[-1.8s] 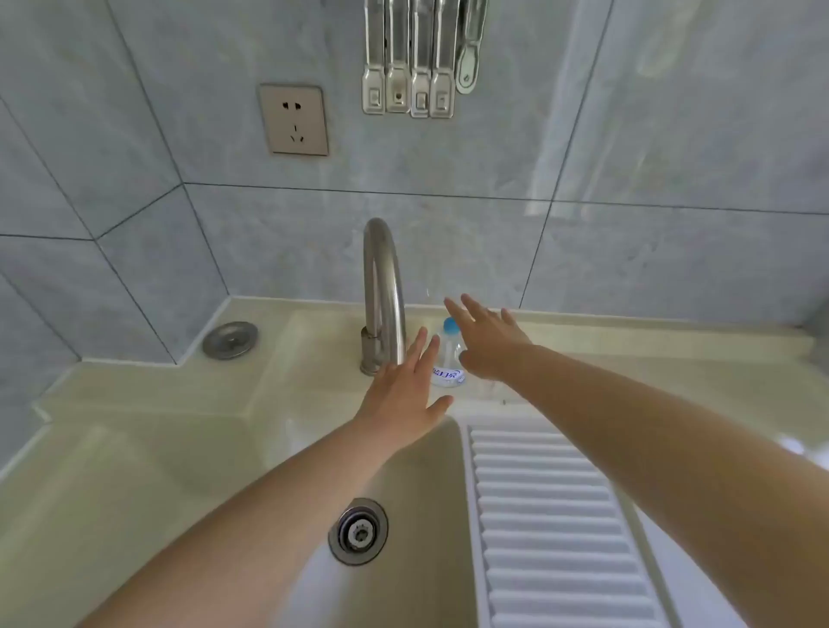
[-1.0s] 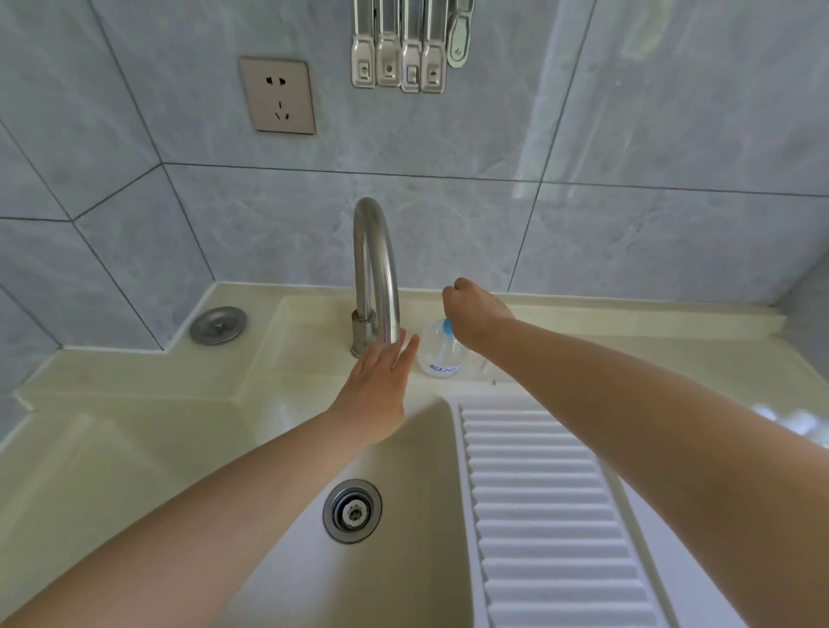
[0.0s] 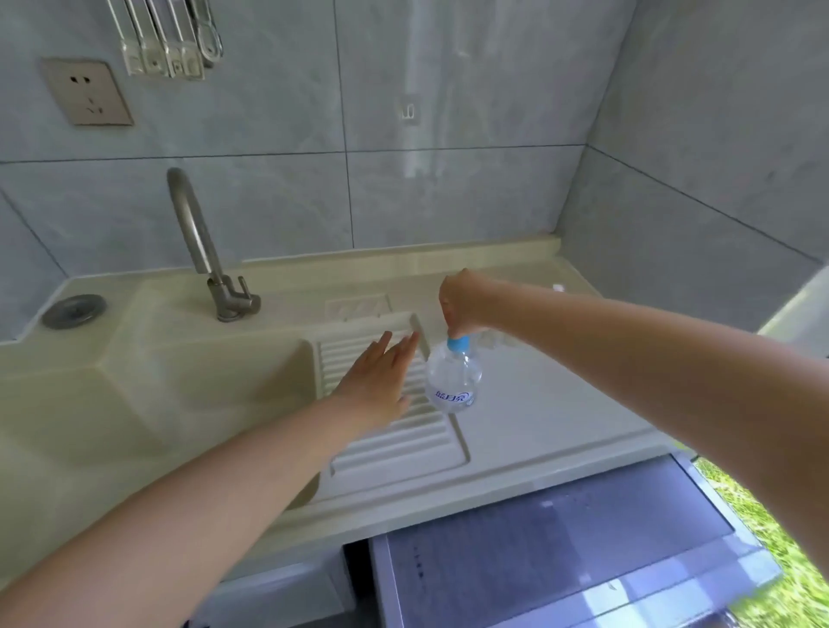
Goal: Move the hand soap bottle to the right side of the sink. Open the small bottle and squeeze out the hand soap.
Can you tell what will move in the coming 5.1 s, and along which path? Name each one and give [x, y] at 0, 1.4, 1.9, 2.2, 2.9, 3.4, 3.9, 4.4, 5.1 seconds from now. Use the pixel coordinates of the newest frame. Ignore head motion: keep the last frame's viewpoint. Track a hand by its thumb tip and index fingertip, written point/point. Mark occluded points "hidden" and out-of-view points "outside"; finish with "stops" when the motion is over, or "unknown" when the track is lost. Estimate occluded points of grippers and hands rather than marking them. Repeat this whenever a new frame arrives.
clear soap bottle with blue pump: [453, 378] [508, 407] [504, 406] [507, 402] [505, 399] [498, 393] stops
small clear bottle: hidden [471, 330] [471, 330] [471, 330] [471, 330] [471, 330] [472, 333] [462, 300] [525, 338]
white spray cap with tube: hidden [478, 303] [478, 303] [478, 303] [478, 303] [478, 303] [482, 289] [487, 271] [543, 284]
left hand: [408, 390]/[411, 329] [471, 436]/[475, 395] [482, 448]/[488, 420] [504, 438]/[509, 417] [526, 396]/[491, 376] [519, 396]/[493, 364] [455, 360]/[452, 348] [491, 302]/[476, 292] [579, 333]/[553, 325]
right hand: [457, 326]/[457, 317] [510, 351]/[498, 347] [603, 379]/[554, 337] [612, 376]/[565, 339] [560, 334]/[515, 310] [514, 298]/[485, 276] [484, 303]/[466, 299] [496, 254]/[490, 240] [553, 284]/[550, 243]

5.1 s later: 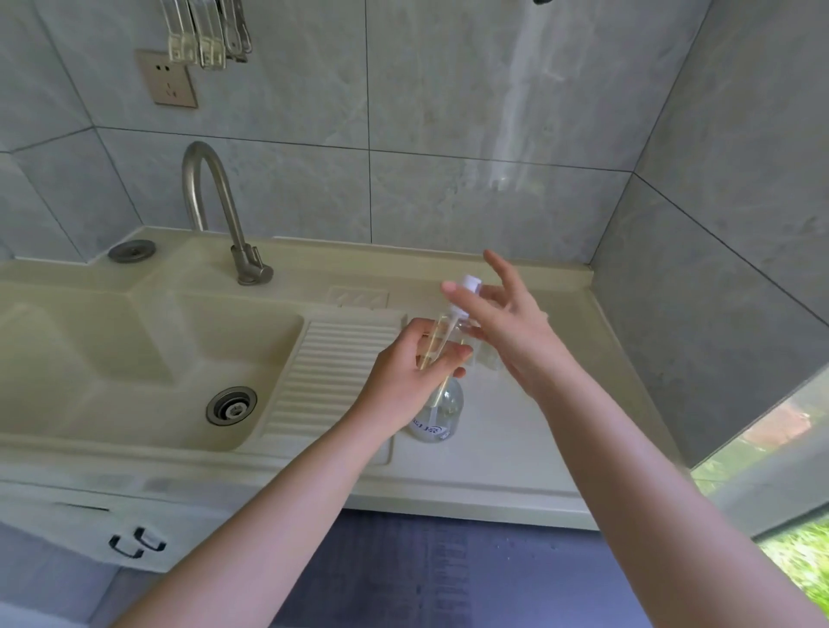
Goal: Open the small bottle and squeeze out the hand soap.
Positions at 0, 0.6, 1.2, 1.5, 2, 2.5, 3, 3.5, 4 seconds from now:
small clear bottle: [442, 346] [446, 342] [451, 344] [455, 346] [452, 348] [441, 352] [425, 360] [412, 377] [402, 388]
white spray cap with tube: [466, 293] [468, 288] [479, 292] [482, 291] [481, 296] [542, 255] [529, 409] [515, 439] [491, 457]
left hand: [472, 346]/[455, 334] [479, 343]/[453, 336] [483, 343]/[460, 336] [481, 348]/[457, 339] [482, 350]/[454, 341] [463, 356]/[448, 345] [440, 362]/[429, 350] [423, 374]/[412, 357] [412, 378]/[402, 364]
right hand: [443, 287]/[478, 251] [460, 297]/[488, 246] [449, 296]/[488, 251] [461, 304]/[489, 253] [456, 302]/[483, 262] [521, 263]/[546, 227] [522, 406]/[532, 386] [508, 447]/[517, 427] [471, 360]/[435, 341]

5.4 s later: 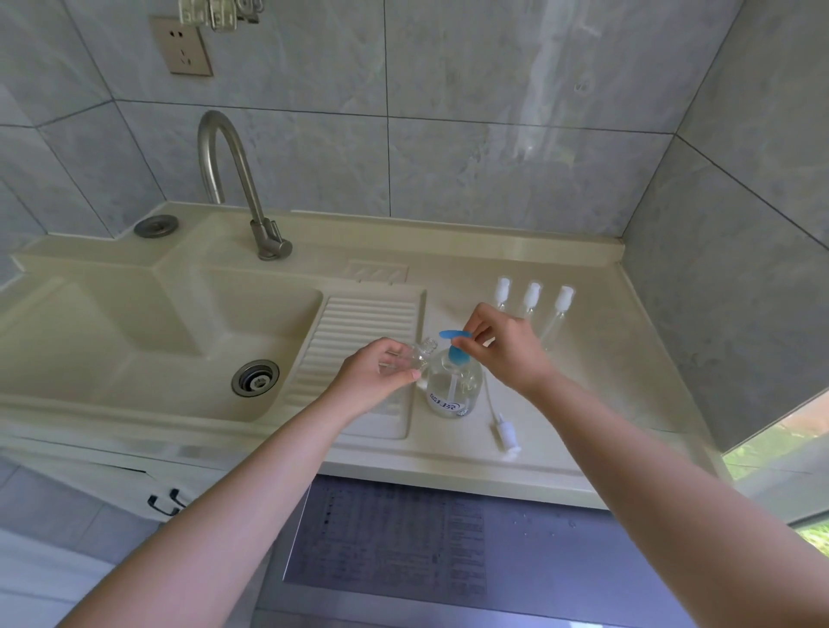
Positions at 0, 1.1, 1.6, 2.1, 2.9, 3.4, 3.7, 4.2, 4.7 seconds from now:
small clear bottle: [408, 359] [407, 338] stops
left hand: [418, 372]/[411, 354] [417, 355]/[418, 324] [417, 351]/[418, 321] [423, 354]/[424, 312] [412, 355]/[426, 322] stops
right hand: [459, 341]/[473, 336] [458, 298]/[460, 321] [453, 299]/[476, 295] [454, 300]/[479, 290] [456, 302]/[479, 286] [462, 303]/[475, 282] [462, 300]/[474, 275] [465, 303]/[480, 274] [463, 291]/[484, 259]

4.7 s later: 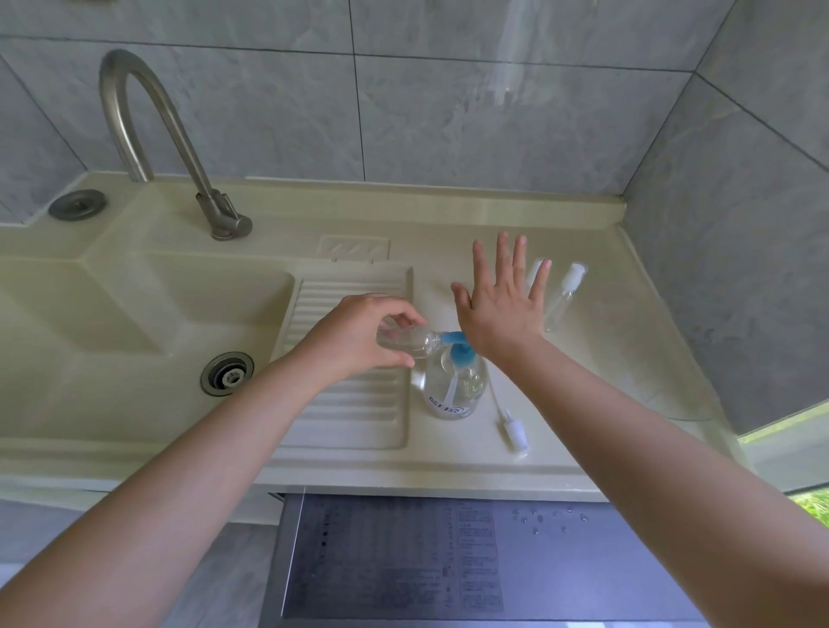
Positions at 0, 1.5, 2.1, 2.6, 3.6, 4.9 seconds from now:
right hand: [462, 278]/[485, 238] [455, 283]/[472, 252] [453, 274]/[479, 234] [454, 282]/[476, 244] [450, 287]/[465, 250] [457, 287]/[468, 257]

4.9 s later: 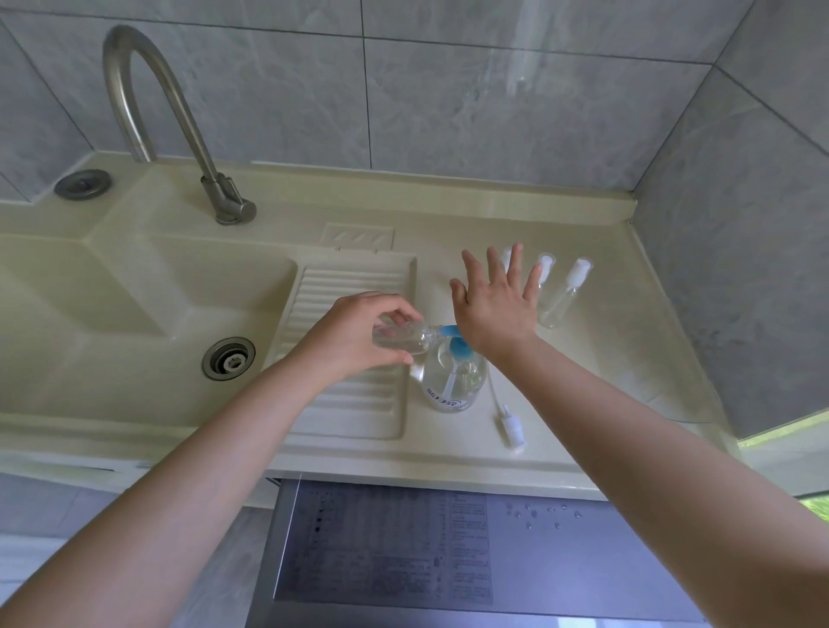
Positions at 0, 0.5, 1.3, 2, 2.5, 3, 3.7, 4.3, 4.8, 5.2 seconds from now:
right hand: [459, 280]/[471, 250] [458, 272]/[472, 240] [454, 272]/[471, 239] [457, 273]/[472, 237] [455, 267]/[472, 227] [458, 275]/[470, 237] [457, 271]/[463, 237] [462, 282]/[464, 252] [457, 270]/[469, 229] [461, 269]/[473, 225]

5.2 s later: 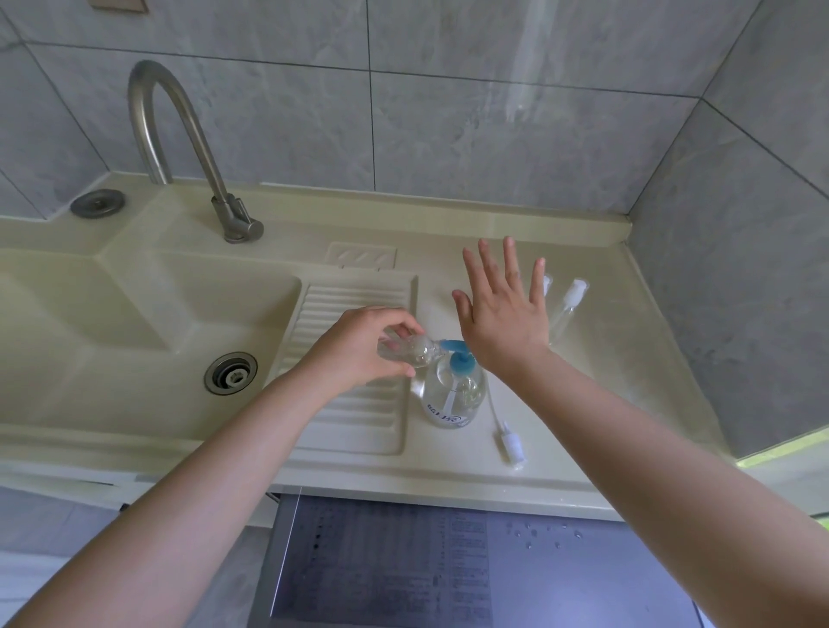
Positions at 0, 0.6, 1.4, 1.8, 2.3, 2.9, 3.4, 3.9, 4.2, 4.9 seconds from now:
right hand: [462, 286]/[473, 245] [468, 310]/[473, 276] [472, 312]/[475, 275] [469, 313]/[471, 276] [471, 301]/[481, 262] [469, 311]/[469, 279] [464, 303]/[464, 264] [466, 288]/[475, 247] [467, 285]/[476, 246] [456, 293]/[463, 257]

